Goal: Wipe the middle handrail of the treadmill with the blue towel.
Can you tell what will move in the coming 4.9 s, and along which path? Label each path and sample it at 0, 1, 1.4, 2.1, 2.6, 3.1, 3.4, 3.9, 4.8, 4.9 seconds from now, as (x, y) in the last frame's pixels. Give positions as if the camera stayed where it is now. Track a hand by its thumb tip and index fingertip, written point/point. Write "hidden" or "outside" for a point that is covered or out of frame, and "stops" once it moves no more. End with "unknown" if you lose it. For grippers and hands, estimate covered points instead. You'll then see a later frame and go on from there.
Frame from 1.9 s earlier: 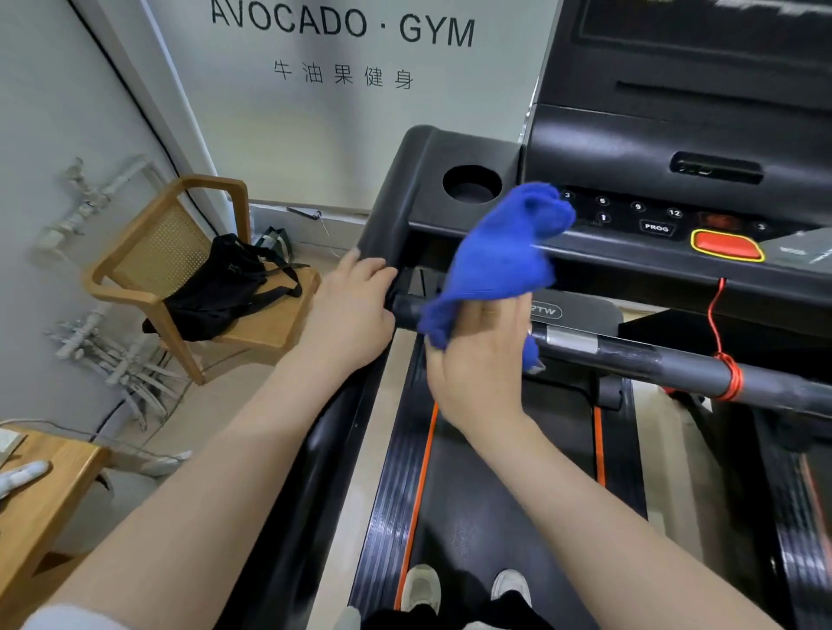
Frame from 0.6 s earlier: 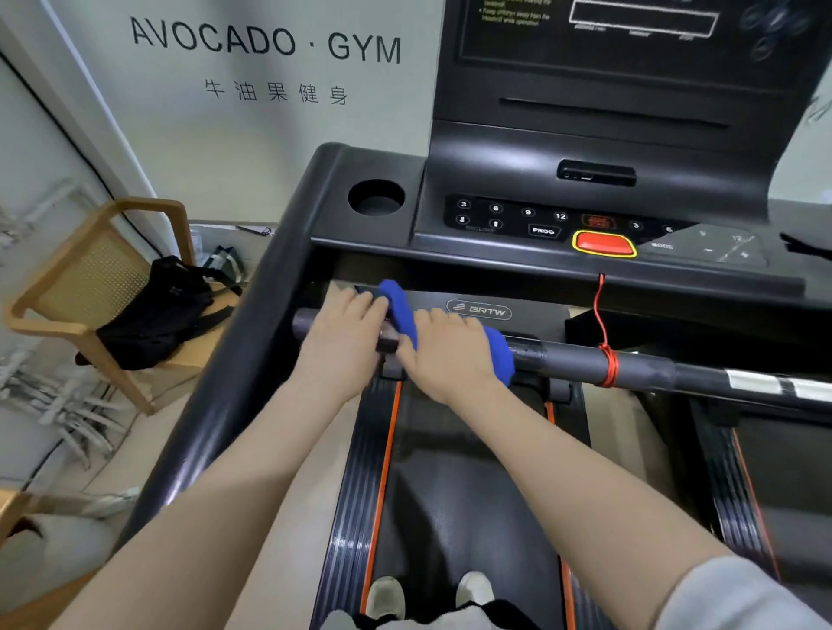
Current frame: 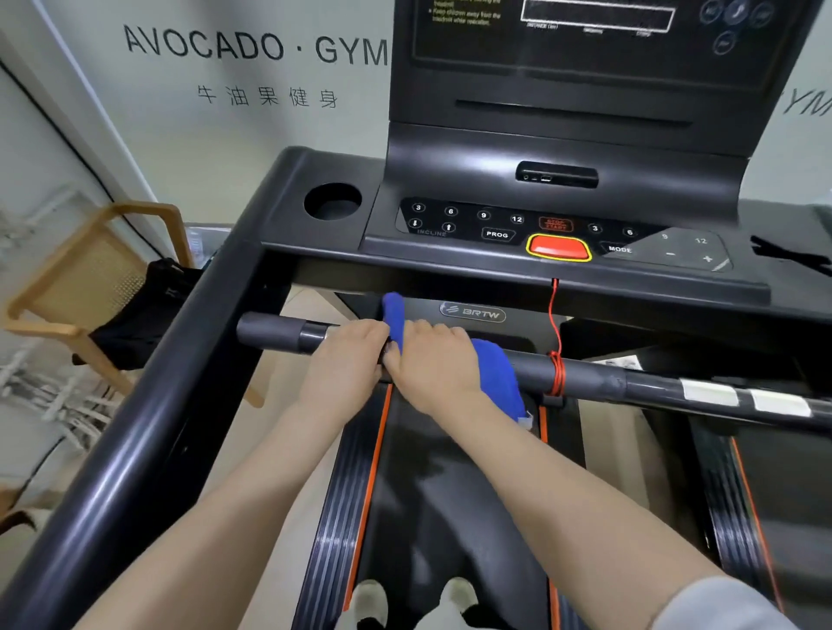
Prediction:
blue towel: (478, 364) (352, 343) (332, 323) (279, 431) (293, 380) (273, 385) (374, 415) (396, 340) (425, 400) (460, 396)
left hand: (378, 359)/(382, 343) (250, 334)/(255, 321) (258, 344)/(268, 300) (261, 335)/(274, 299) (256, 333)/(269, 298) (247, 330)/(265, 302) (317, 358)/(316, 306) (326, 356)/(327, 352) (331, 359)/(339, 330) (342, 352)/(346, 322)
right hand: (393, 334)/(414, 336) (259, 319)/(281, 310) (286, 351)/(311, 333) (325, 381)/(302, 399) (346, 362)/(333, 337) (332, 368)/(315, 353) (415, 375)/(406, 378) (338, 347)/(360, 310) (419, 323)/(425, 345) (473, 341)/(473, 357)

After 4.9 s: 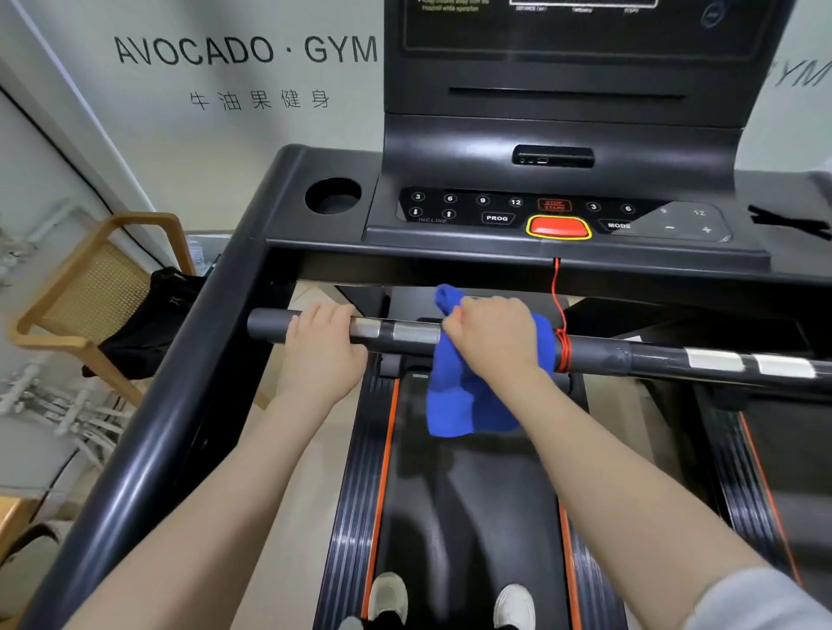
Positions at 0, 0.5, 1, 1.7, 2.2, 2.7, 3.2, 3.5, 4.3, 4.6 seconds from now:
blue towel: (468, 377) (501, 383) (490, 368) (483, 373) (482, 342) (332, 338) (451, 356) (425, 436) (472, 388) (575, 419)
left hand: (350, 342)/(352, 312) (441, 370)/(450, 329) (448, 355)/(455, 318) (443, 351)/(458, 321) (429, 337)/(445, 296) (259, 338)/(272, 304) (336, 348)/(354, 303) (401, 349)/(426, 324) (429, 357)/(441, 326) (499, 355)/(502, 313)
right hand: (478, 323)/(479, 338) (483, 310)/(499, 334) (471, 342)/(497, 336) (460, 304)/(478, 332) (504, 297)/(503, 334) (267, 336)/(289, 304) (470, 310)/(486, 328) (468, 399)/(447, 400) (504, 366)/(483, 357) (600, 364)/(591, 381)

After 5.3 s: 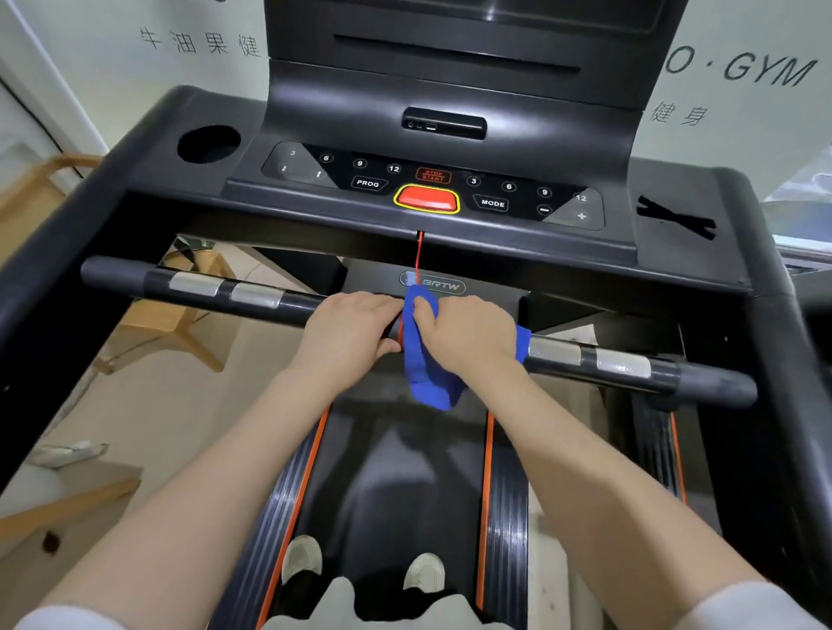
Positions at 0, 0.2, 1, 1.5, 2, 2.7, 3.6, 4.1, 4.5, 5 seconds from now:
blue towel: (435, 360) (442, 361) (440, 360) (520, 376) (487, 366) (588, 385) (432, 342) (518, 358) (427, 428) (532, 328)
left hand: (402, 344)/(404, 306) (396, 345)/(398, 309) (400, 343)/(399, 304) (397, 348)/(398, 309) (464, 328)/(462, 298) (513, 382)/(520, 338) (424, 378)/(430, 268) (391, 370)/(405, 312) (391, 352)/(410, 308) (405, 351)/(408, 311)
right hand: (422, 296)/(448, 325) (425, 291)/(423, 323) (448, 309)/(468, 340) (554, 322)/(570, 352) (483, 333)/(496, 328) (614, 323)/(616, 338) (416, 299)/(437, 312) (548, 293)/(573, 320) (480, 399)/(458, 410) (543, 368)/(550, 357)

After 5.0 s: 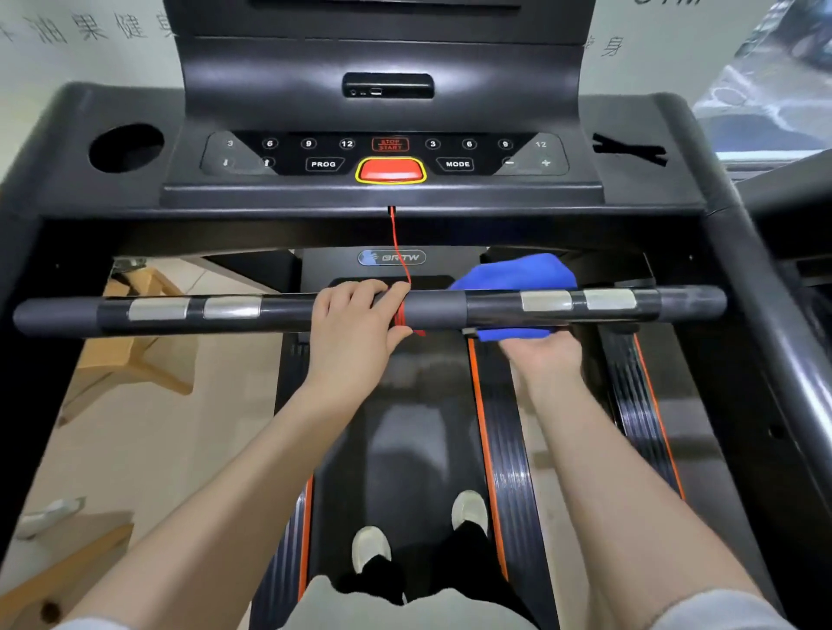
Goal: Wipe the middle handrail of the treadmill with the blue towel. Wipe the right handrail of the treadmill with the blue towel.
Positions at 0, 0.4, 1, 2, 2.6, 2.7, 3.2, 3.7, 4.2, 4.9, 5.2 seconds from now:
blue towel: (516, 283) (452, 330) (637, 342) (664, 340) (631, 172) (625, 164) (648, 190) (663, 201) (651, 203) (638, 160) (654, 160)
left hand: (400, 332)/(395, 292) (410, 324)/(401, 281) (581, 315)/(575, 264) (599, 311)/(595, 274) (602, 205)/(591, 161) (601, 211)/(585, 136) (610, 208)/(596, 117) (604, 203)/(596, 116) (608, 164)/(561, 152) (611, 162)/(559, 127) (633, 175)/(610, 125)
right hand: (533, 320)/(539, 308) (486, 325)/(477, 319) (651, 319)/(659, 314) (656, 288)/(651, 285) (611, 202)/(604, 191) (619, 190)/(605, 187) (635, 147)/(617, 136) (630, 145)/(606, 139) (623, 139)/(607, 132) (626, 97)/(629, 85) (640, 139)/(625, 133)

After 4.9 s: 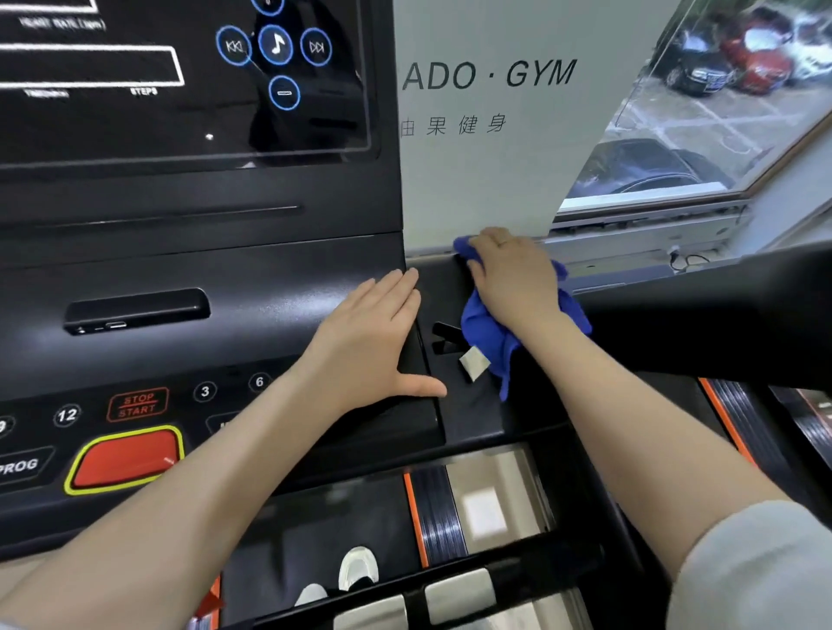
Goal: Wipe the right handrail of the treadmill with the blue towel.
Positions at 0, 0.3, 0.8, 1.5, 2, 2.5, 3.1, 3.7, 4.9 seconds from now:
blue towel: (501, 325) (512, 341) (514, 323) (547, 379) (605, 517) (620, 529) (644, 536) (604, 505) outside
left hand: (447, 387)/(396, 311) (476, 401)/(453, 308) (473, 397)/(456, 307) (489, 457)/(498, 381) (490, 446)/(513, 382) (490, 439)/(511, 376) (499, 438)/(521, 376) (537, 514)/(551, 455) (549, 583)/(547, 524)
right hand: (474, 259)/(478, 238) (490, 323)/(479, 302) (528, 261)/(541, 247) (550, 315)/(555, 278) (607, 472)/(619, 424) (631, 517)/(594, 469) (544, 506)/(545, 511) (592, 418)/(600, 378) outside

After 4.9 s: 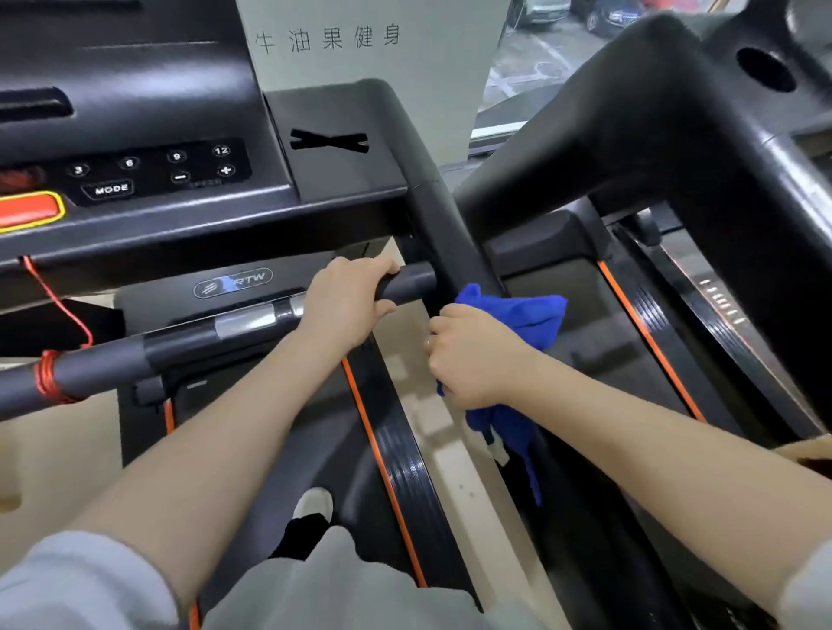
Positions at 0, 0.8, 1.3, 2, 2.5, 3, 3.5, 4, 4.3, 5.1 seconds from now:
blue towel: (514, 351) (501, 381) (528, 412) (560, 451) (560, 463) (558, 462) (571, 451) (573, 480) (590, 488) (658, 619)
left hand: (396, 300)/(393, 263) (390, 300)/(393, 263) (440, 358)/(471, 302) (477, 351)/(478, 319) (478, 321)/(475, 301) (490, 344)/(481, 319) (541, 428)/(536, 381) (544, 425)/(538, 381) (546, 426)/(539, 382) (594, 552)/(593, 490)
right hand: (450, 376)/(459, 379) (465, 357)/(450, 360) (513, 424)/(498, 368) (569, 373)/(579, 410) (559, 496)/(534, 444) (524, 473)/(507, 433) (540, 428)/(583, 389) (583, 476)/(581, 438) (587, 494)/(582, 442) outside/(628, 569)

